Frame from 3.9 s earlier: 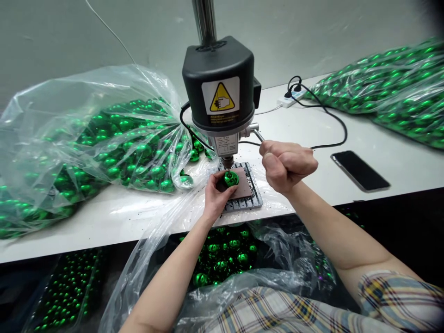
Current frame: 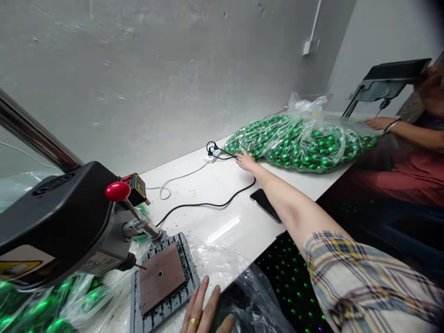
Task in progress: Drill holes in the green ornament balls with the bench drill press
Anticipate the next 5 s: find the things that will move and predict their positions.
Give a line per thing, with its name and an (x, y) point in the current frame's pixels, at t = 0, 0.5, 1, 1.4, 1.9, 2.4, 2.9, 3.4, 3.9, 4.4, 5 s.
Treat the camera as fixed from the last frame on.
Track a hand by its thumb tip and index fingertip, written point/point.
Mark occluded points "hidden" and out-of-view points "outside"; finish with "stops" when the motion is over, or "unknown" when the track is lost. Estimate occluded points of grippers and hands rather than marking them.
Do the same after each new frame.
drill press feed lever with red knob: (125, 200) (125, 200) (125, 200) (125, 200) (125, 200) (125, 200) (138, 196) (136, 197) (138, 203) (125, 236) (134, 260)
green ornament ball: hidden (255, 160) (245, 176) (179, 330) (129, 304) (132, 290) (146, 275) (155, 275) (161, 275) stops
right hand: (235, 159)/(238, 155) (250, 164)/(253, 160) (239, 178)/(242, 169) outside/(154, 328) (156, 265)/(155, 261) (95, 202)/(124, 204) (85, 161)/(102, 192) (94, 162)/(93, 199) (101, 165)/(102, 206) (81, 205)/(93, 252) (80, 262)/(126, 291)

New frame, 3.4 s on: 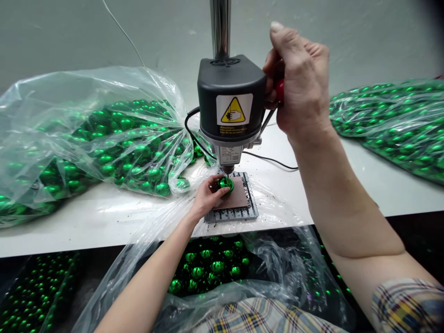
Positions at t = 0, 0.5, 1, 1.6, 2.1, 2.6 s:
drill press feed lever with red knob: (278, 98) (275, 106) (277, 127) (277, 152) (275, 159) (273, 170)
right hand: (275, 25)/(267, 71) (276, 35)/(278, 81) (282, 63)/(290, 116) (282, 118)/(287, 168) (280, 152)/(290, 183) (265, 180)/(284, 195)

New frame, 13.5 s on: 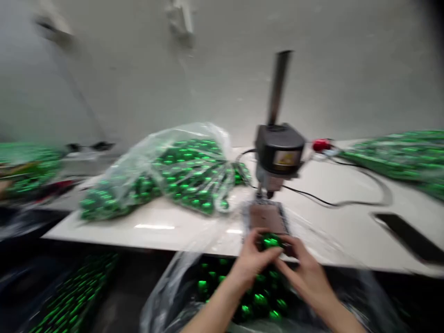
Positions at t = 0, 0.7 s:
green ornament ball: (270, 244) (254, 221)
left hand: (288, 253)/(273, 235) (264, 219)/(249, 211)
right hand: (277, 260)/(277, 244) (405, 227)/(417, 223)

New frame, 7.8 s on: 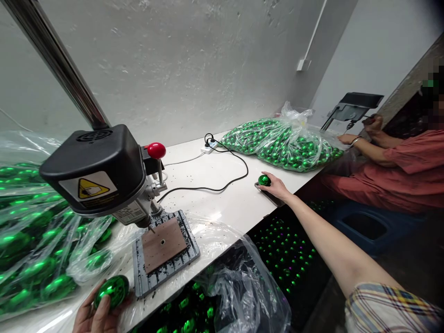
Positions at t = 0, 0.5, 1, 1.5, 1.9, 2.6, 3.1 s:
green ornament ball: hidden (112, 293) (112, 293) (112, 293) (119, 275) (135, 260) (151, 241)
green ornament ball: (264, 181) (261, 183) (261, 183) (259, 184) (244, 197) hidden hidden
right hand: (260, 182)/(260, 176) (257, 182)/(257, 176) (258, 183)/(258, 175) (258, 179)/(260, 170) (203, 228)/(202, 224) (152, 131)/(160, 150) (134, 126)/(133, 146)

